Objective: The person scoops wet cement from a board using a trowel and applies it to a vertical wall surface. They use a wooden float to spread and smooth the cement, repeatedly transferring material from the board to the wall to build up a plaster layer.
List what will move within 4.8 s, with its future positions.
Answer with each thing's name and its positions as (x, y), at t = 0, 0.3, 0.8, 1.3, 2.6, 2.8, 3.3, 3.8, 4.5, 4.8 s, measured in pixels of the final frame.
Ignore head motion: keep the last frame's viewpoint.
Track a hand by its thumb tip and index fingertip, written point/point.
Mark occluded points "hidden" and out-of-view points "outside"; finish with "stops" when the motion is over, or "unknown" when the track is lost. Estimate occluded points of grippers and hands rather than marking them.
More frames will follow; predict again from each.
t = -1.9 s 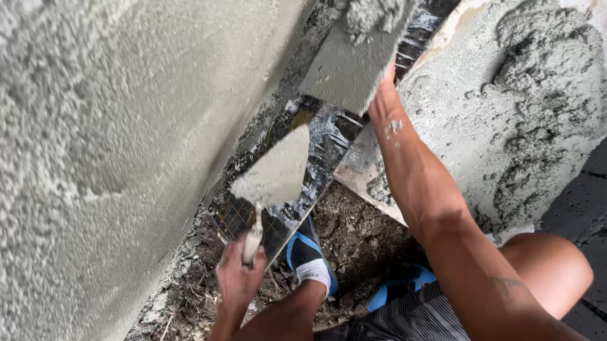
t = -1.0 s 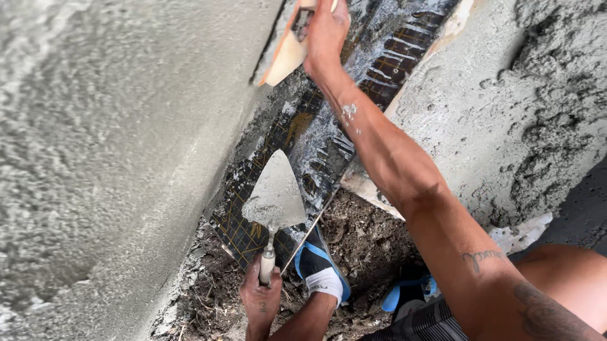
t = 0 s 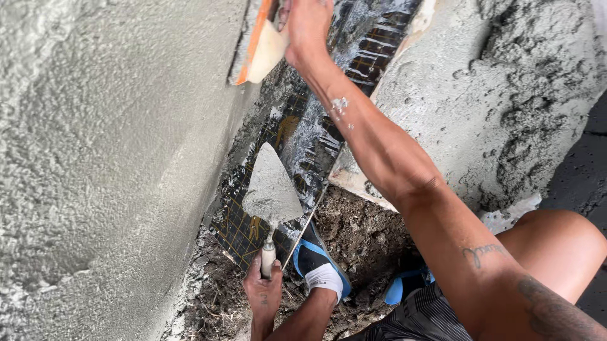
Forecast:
pointed metal trowel with wooden handle: (271, 196) (276, 194) (297, 179) (578, 209) (490, 255) (486, 261) (498, 272) (493, 266) (512, 214) (518, 214)
orange float with wooden handle: (258, 33) (215, 44) (445, 129) (495, 241) (437, 294) (435, 301) (442, 306) (444, 293) (438, 157) (434, 153)
white mortar board with wet cement: (479, 104) (479, 104) (479, 104) (479, 104) (433, 184) (427, 181) (431, 189) (429, 178) (426, 156) (434, 156)
left hand: (275, 264)/(268, 248) (277, 259)/(270, 243) (288, 269)/(282, 264) (543, 337)/(519, 310) (418, 192)/(404, 192) (415, 179)/(410, 186) (414, 184)/(390, 212) (374, 181)/(365, 191) (375, 113)/(352, 114) (376, 110)/(356, 127)
right hand: outside outside (456, 146)/(468, 111) (530, 286)/(497, 278) (448, 301)/(452, 297) (445, 311)/(450, 307) (452, 319)/(456, 313) (447, 306)/(457, 303) (492, 225)/(498, 226) (491, 220)/(503, 226)

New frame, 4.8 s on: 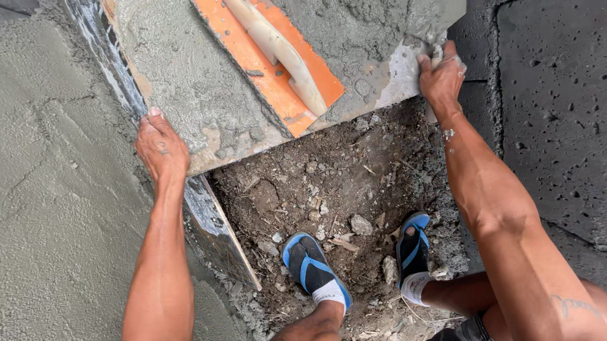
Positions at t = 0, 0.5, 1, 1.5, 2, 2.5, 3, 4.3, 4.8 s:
pointed metal trowel with wooden handle: (436, 17) (444, 7) (438, 154) (437, 177) (283, 223) (71, 309) outside (286, 120) (324, 30)
orange float with wooden handle: (270, 57) (280, 83) (294, 205) (288, 227) (288, 227) (288, 227) (288, 227) (288, 227) (203, 199)
white mortar board with wet cement: (280, 57) (290, 75) (299, 180) (292, 190) (280, 156) stops
left hand: (148, 85)/(168, 110) (169, 135)/(178, 149) (212, 274)/(214, 281) (210, 279)/(190, 281) outside outside outside (251, 80)/(254, 75) outside
right hand: (417, 50)/(436, 42) (457, 46)/(462, 26) (443, 205)/(451, 198) (436, 215)/(447, 214) (335, 306)/(349, 279) outside/(136, 279) unknown

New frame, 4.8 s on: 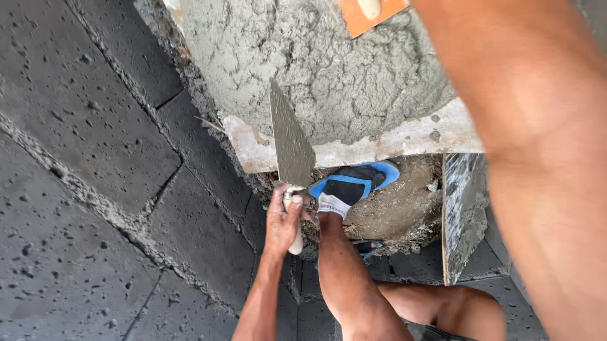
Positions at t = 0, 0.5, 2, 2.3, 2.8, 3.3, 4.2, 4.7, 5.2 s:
pointed metal trowel with wooden handle: (292, 152) (309, 133) (369, 104) (409, 134) (462, 58) (474, 22) (442, 49) (435, 59) (435, 60)
orange float with wooden handle: (446, 19) (526, 78) (415, 111) (395, 89) (468, 191) (508, 149) (501, 129) (520, 122) (583, 140)
left hand: (300, 197)/(297, 186) (306, 170)/(306, 163) (351, 167)/(339, 147) (353, 193)/(359, 176) (382, 155)/(385, 127) (397, 129)/(393, 92) (399, 138)/(392, 113) (397, 143)/(388, 117) (396, 145)/(388, 120)

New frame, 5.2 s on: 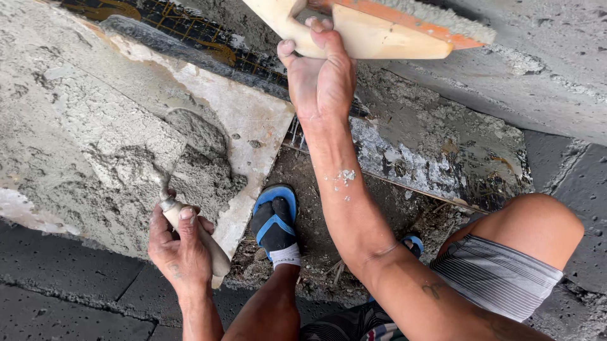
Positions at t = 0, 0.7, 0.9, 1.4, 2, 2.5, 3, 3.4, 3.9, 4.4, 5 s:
pointed metal trowel with wooden handle: (128, 147) (198, 216) (227, 241) (165, 169) (213, 208) (145, 162) (163, 161) (173, 159) (169, 158) (163, 162) (175, 170)
orange float with wooden handle: (365, 21) (316, 78) (329, 101) (294, 131) (290, 153) (367, 82) (363, 28) (355, 3) outside (317, 18) (338, 53)
left hand: (188, 206)/(175, 194) (200, 278)/(196, 266) (205, 286)/(201, 274) (171, 222)/(153, 212) (217, 269)/(198, 265) (200, 235)/(174, 226) (207, 237)/(185, 224) (217, 233)/(194, 221) (214, 231)/(193, 219) (209, 231)/(189, 220) (214, 236)/(196, 225)
right hand: (316, 32)/(329, 24) (305, 121)/(296, 104) (321, 139)/(319, 115) (283, 155)/(274, 137) (278, 126)/(254, 117) (370, 81)/(357, 65) (335, 40)/(348, 28) (313, 28)/(323, 20) outside (85, 23)/outside (314, 53)/(324, 41)

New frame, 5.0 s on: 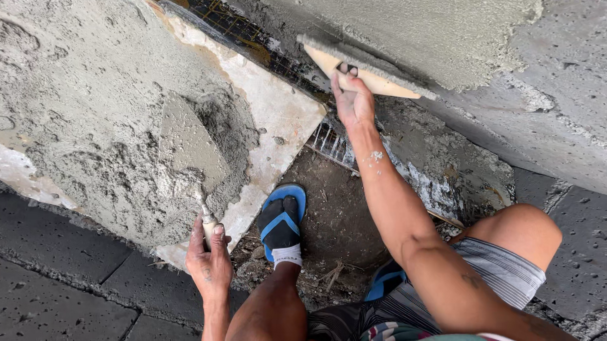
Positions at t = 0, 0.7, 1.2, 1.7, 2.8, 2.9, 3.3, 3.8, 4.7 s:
pointed metal trowel with wooden handle: (191, 156) (188, 165) (180, 168) (175, 192) (119, 145) (135, 168) (214, 190) (199, 147) (202, 140)
orange float with wooden handle: (365, 71) (351, 16) (234, 29) (37, 53) (276, 131) (250, 136) (283, 151) (402, 128) (402, 88)
left hand: (219, 227)/(202, 214) (217, 234)/(200, 222) (212, 234)/(196, 222) (192, 257)/(182, 246) (145, 214)/(119, 203) (161, 245)/(135, 238) (205, 250)/(186, 239) (226, 231)/(203, 216) (229, 228)/(211, 212)
right hand: (344, 67)/(354, 58) (296, 3)/outside unknown

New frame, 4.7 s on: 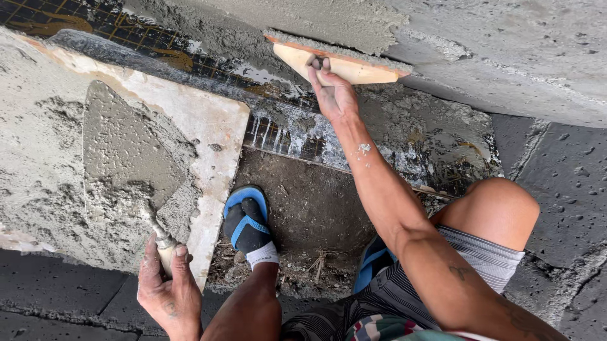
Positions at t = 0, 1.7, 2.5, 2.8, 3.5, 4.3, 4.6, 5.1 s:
pointed metal trowel with wooden handle: (129, 166) (169, 241) (150, 208) (128, 230) (178, 159) (133, 128) (142, 127) (133, 136)
orange float with wooden handle: (337, 59) hidden (226, 117) (216, 154) (300, 145) (369, 85) (371, 80) (363, 70)
left hand: (180, 246)/(158, 234) (198, 293)/(201, 287) (161, 245)/(147, 240) (154, 284)/(132, 274) (195, 241)/(170, 222) (170, 220)/(145, 203) (176, 222)/(152, 203) (171, 227)/(151, 210)

